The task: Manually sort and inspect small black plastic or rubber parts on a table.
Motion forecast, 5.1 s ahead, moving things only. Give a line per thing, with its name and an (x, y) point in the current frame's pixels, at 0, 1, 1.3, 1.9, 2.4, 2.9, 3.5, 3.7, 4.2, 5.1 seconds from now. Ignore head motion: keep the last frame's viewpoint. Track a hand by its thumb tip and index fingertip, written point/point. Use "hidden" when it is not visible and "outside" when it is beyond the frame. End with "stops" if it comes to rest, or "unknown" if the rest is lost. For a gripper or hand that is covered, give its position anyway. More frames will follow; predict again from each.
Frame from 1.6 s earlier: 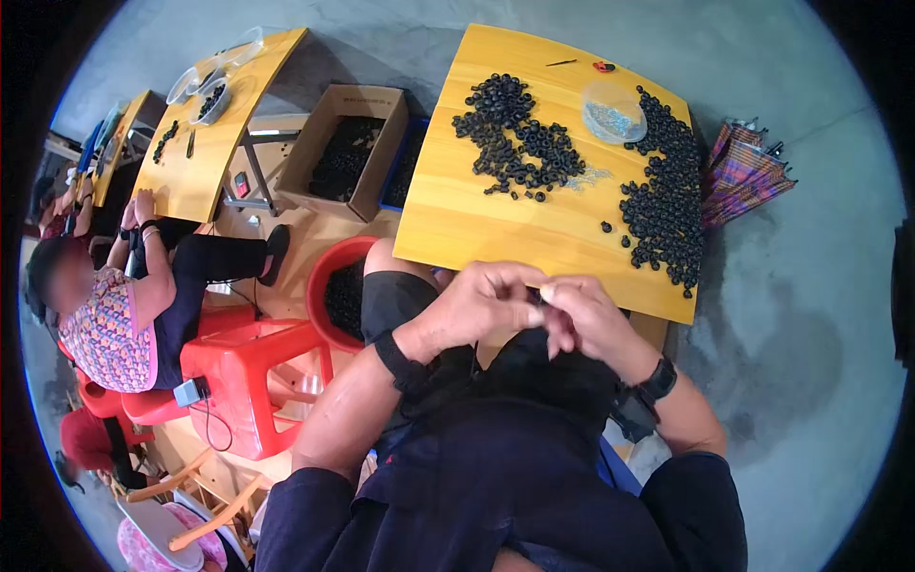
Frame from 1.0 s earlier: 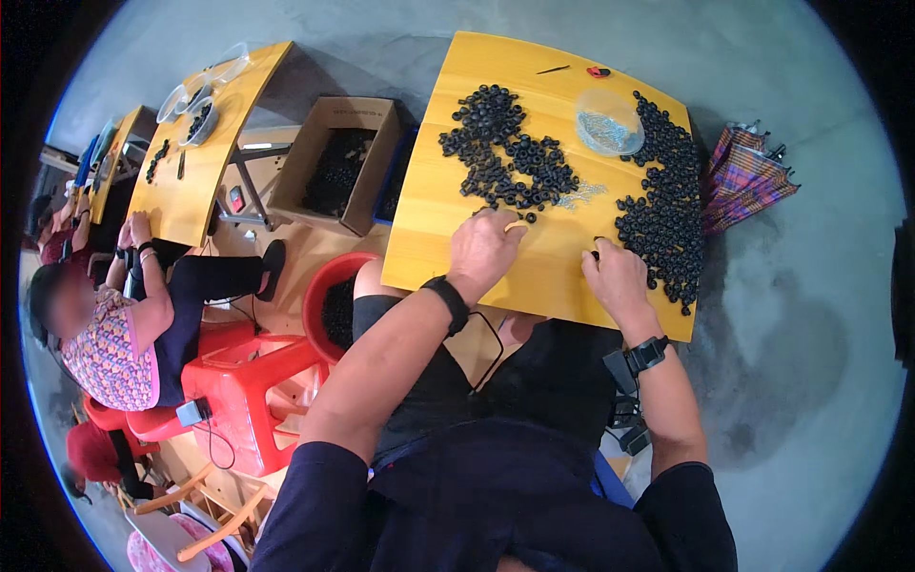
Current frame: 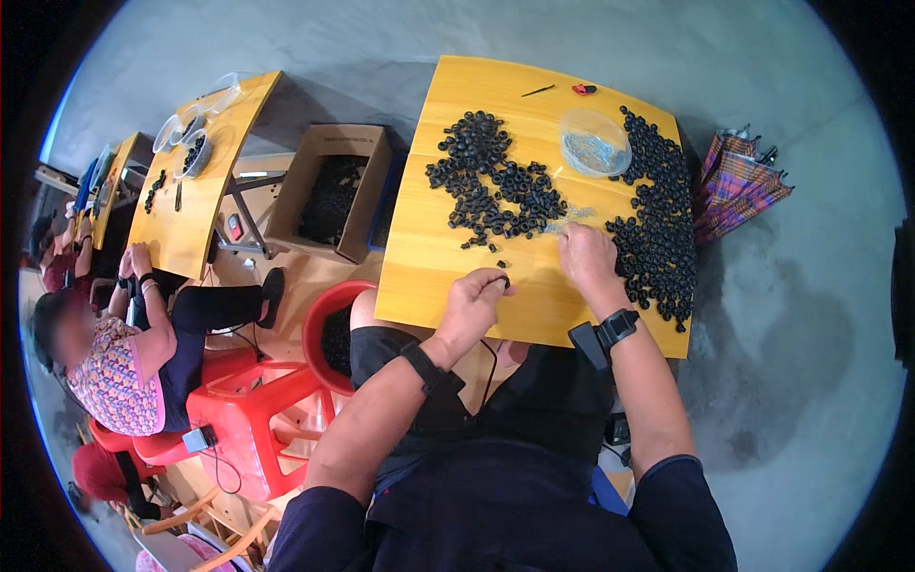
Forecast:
black plastic barrel: (505, 283) (484, 316) (489, 312) (495, 326) (496, 349) (497, 351) (482, 340) (476, 336) (471, 319) (467, 333)
small metal spring: hidden hidden (564, 246) (505, 335) (495, 354) (498, 351) (481, 338) (478, 334) (472, 319) hidden
black plastic plunger: (502, 265) (502, 265) (502, 265) (502, 265) (502, 265) (502, 265) (506, 254) (508, 257) (502, 302) (483, 328)
left hand: (501, 281)/(507, 278) (476, 316)/(486, 313) (482, 313)/(492, 307) (485, 328)/(500, 317) (500, 363)/(508, 355) (495, 363)/(506, 354) (476, 352)/(489, 337) (474, 348)/(485, 332) (469, 333)/(477, 314) (466, 349)/(474, 332)
right hand: (559, 240)/(571, 242) (566, 236)/(565, 235) (568, 248)/(564, 245) (518, 337)/(514, 330) (509, 363)/(502, 353) (521, 333)/(515, 322) (505, 257)/(510, 253) (509, 260)/(509, 256) (507, 309)/(504, 302) (489, 338)/(484, 326)

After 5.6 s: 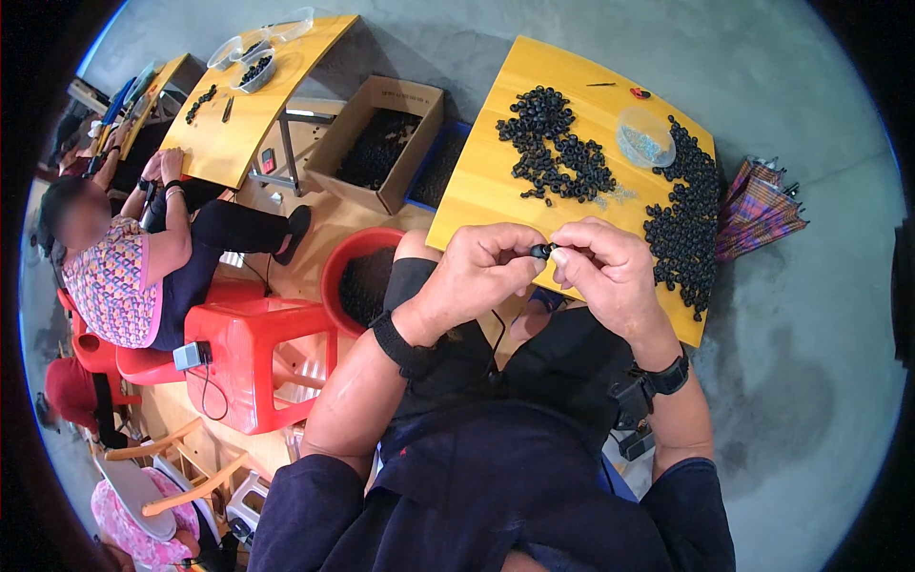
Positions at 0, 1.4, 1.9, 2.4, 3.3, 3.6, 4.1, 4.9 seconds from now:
black plastic barrel: (539, 252) (537, 255) (540, 263) (557, 270) (556, 283) (560, 300) (569, 271) (569, 284)
black plastic plunger: (550, 250) (545, 250) (547, 259) (566, 267) (565, 283) (569, 298) (581, 271) hidden
left hand: (537, 265)/(546, 254) (539, 266)/(547, 260) (546, 274)/(550, 267) (564, 285)/(568, 281) (563, 296)/(563, 290) (565, 313)/(571, 304) (575, 289)/(575, 282) (575, 298)/(581, 299)
right hand: (563, 254)/(555, 243) (552, 253)/(547, 251) (559, 264)/(548, 259) (577, 268)/(566, 268) (578, 286)/(565, 281) (581, 298)/(576, 294) (594, 264)/(587, 264) (587, 276)/(567, 303)

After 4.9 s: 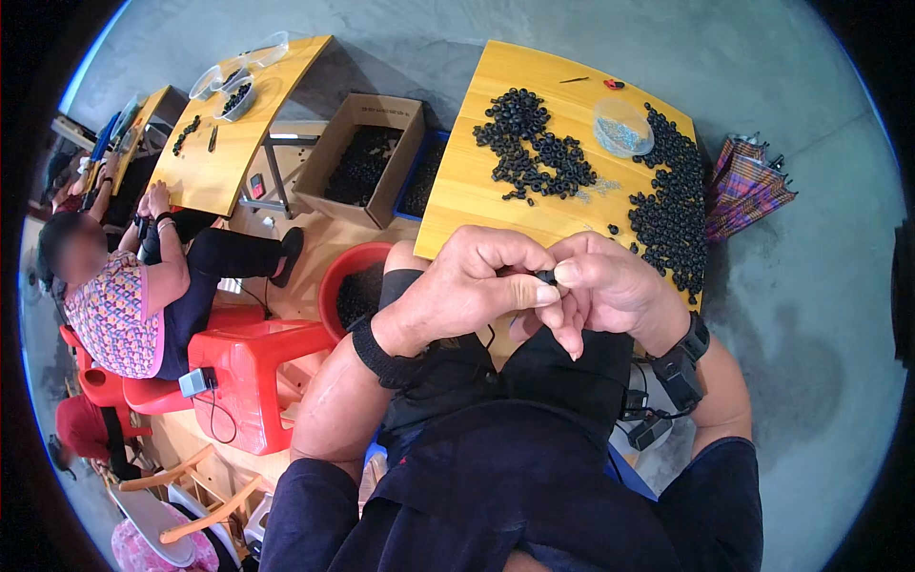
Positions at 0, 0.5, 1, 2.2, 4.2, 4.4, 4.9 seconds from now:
black plastic barrel: (545, 276) (543, 291) (538, 281) (541, 263) (547, 252) (547, 258) (538, 256)
left hand: (552, 288)/(558, 289) (553, 306)/(554, 303) (554, 297)/(550, 288) (549, 277)/(556, 267) (556, 263)/(552, 259) stops
right hand: (562, 266)/(545, 295) (553, 285)/(540, 313) (548, 274)/(544, 319) (556, 245)/(541, 257) (564, 247)/(558, 252) (565, 252)/(554, 255) (555, 242)/(544, 267)

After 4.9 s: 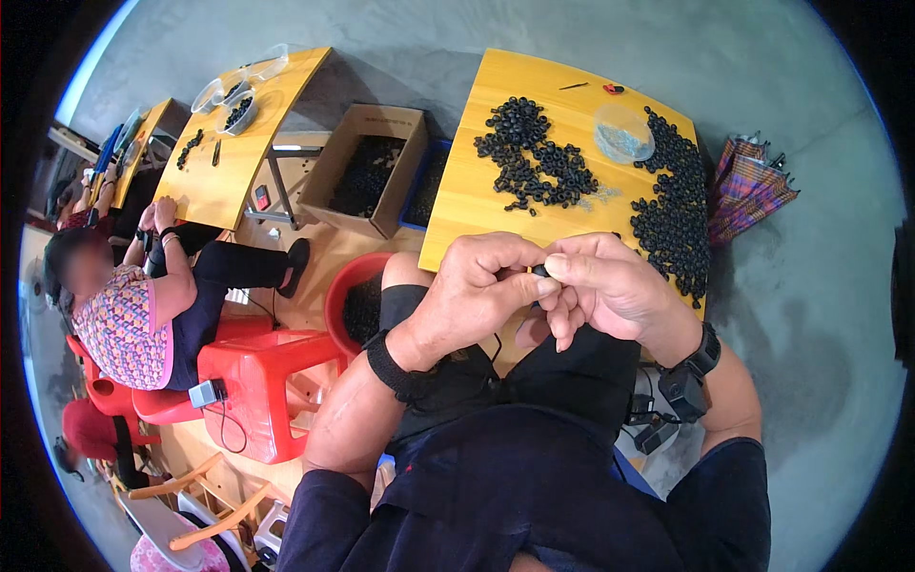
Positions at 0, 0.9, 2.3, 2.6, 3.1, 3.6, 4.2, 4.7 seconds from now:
black plastic barrel: (540, 270) (542, 262) (570, 249) hidden hidden hidden hidden hidden
black plastic barrel: hidden hidden hidden hidden hidden (517, 193) (517, 194) (532, 237)
left hand: (555, 283)/(556, 273) (556, 275)/(558, 270) (507, 274)/(507, 242) (495, 280)/(491, 270) (505, 221)/(505, 218) (513, 199)/(518, 190) (517, 197)/(512, 192) (534, 246)/(536, 229)
right hand: (557, 257)/(547, 281) (552, 249)/(551, 297) (567, 254)/(573, 265) (613, 246)/(622, 236) (619, 247)/(630, 232) (594, 262)/(599, 261) (591, 239)/(592, 236) (584, 237)/(581, 232)

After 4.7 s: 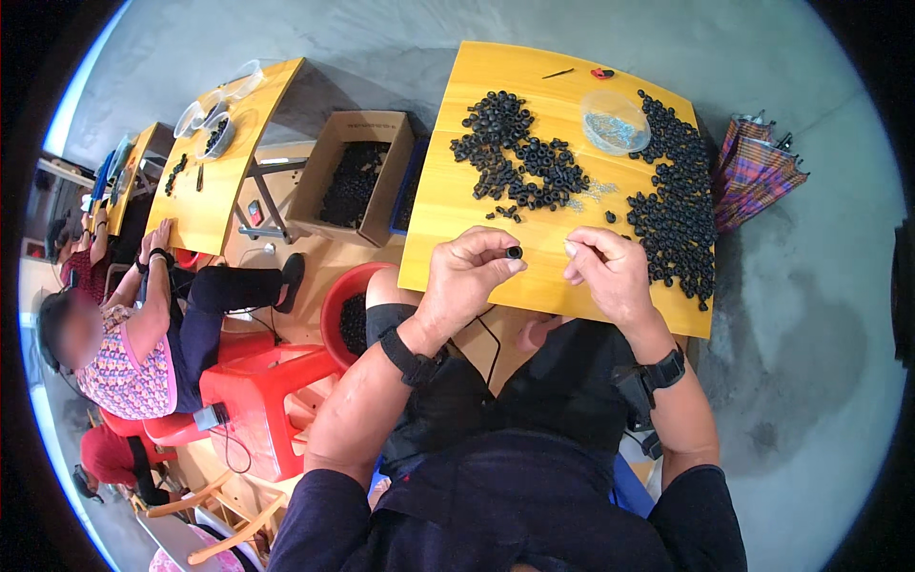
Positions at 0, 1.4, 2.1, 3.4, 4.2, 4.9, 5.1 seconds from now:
black plastic barrel: (513, 253) (503, 297) (488, 275) (492, 295) (495, 310) (504, 330) (510, 327)
small metal spring: (566, 243) (507, 299) (491, 274) hidden hidden hidden hidden
black plastic plunger: hidden hidden (523, 213) (497, 292) (503, 305) hidden hidden
left hand: (515, 263)/(517, 245) (510, 311)/(516, 296) (491, 290)/(494, 269) (496, 309)/(505, 293) (503, 320)/(509, 309) (516, 341)/(519, 331) (521, 339)/(525, 330)
right hand: (572, 249)/(569, 242) (516, 298)/(511, 297) (523, 215)/(526, 212) (508, 297)/(505, 289) (507, 300)/(502, 300) (519, 320)/(513, 323) (525, 316)/(519, 319)

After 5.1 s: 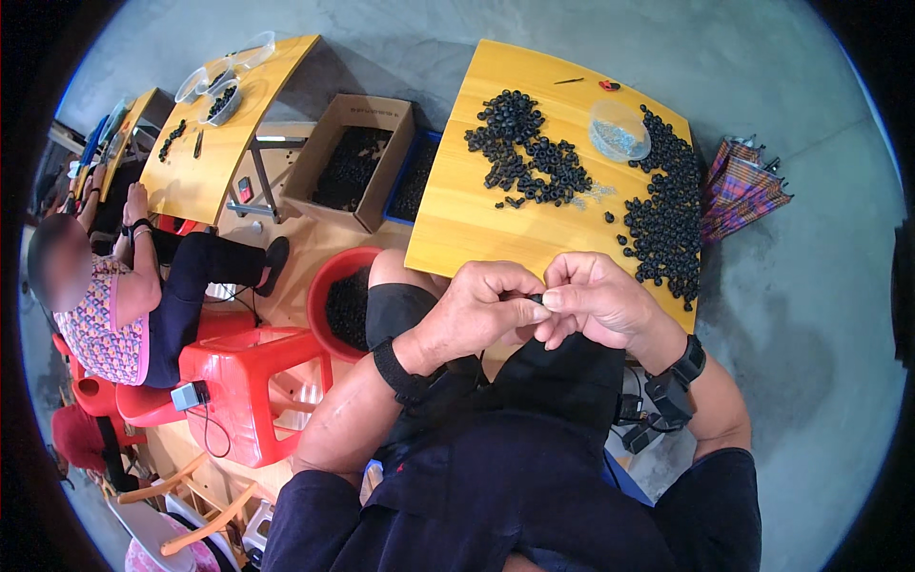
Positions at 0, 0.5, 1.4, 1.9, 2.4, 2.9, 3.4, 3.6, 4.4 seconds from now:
black plastic barrel: (538, 299) (544, 308) (602, 246) (596, 249) hidden hidden hidden hidden hidden
black plastic barrel: hidden hidden hidden hidden (511, 193) (476, 243) (481, 248) (482, 250) (491, 260)
left hand: (545, 313)/(548, 305) (550, 323)/(555, 316) (491, 229)/(488, 217) (518, 208)/(523, 203) (510, 202)/(507, 199) (476, 246)/(472, 244) (483, 249)/(480, 253) (495, 271)/(492, 275) (481, 254)/(492, 256)
right hand: (553, 289)/(544, 293) (551, 298)/(548, 338) (599, 256)/(610, 251) (588, 269)/(595, 266) (582, 231)/(586, 231) (549, 222)/(559, 223) (566, 230)/(570, 224) (570, 234)/(571, 232) (533, 246)/(537, 248)

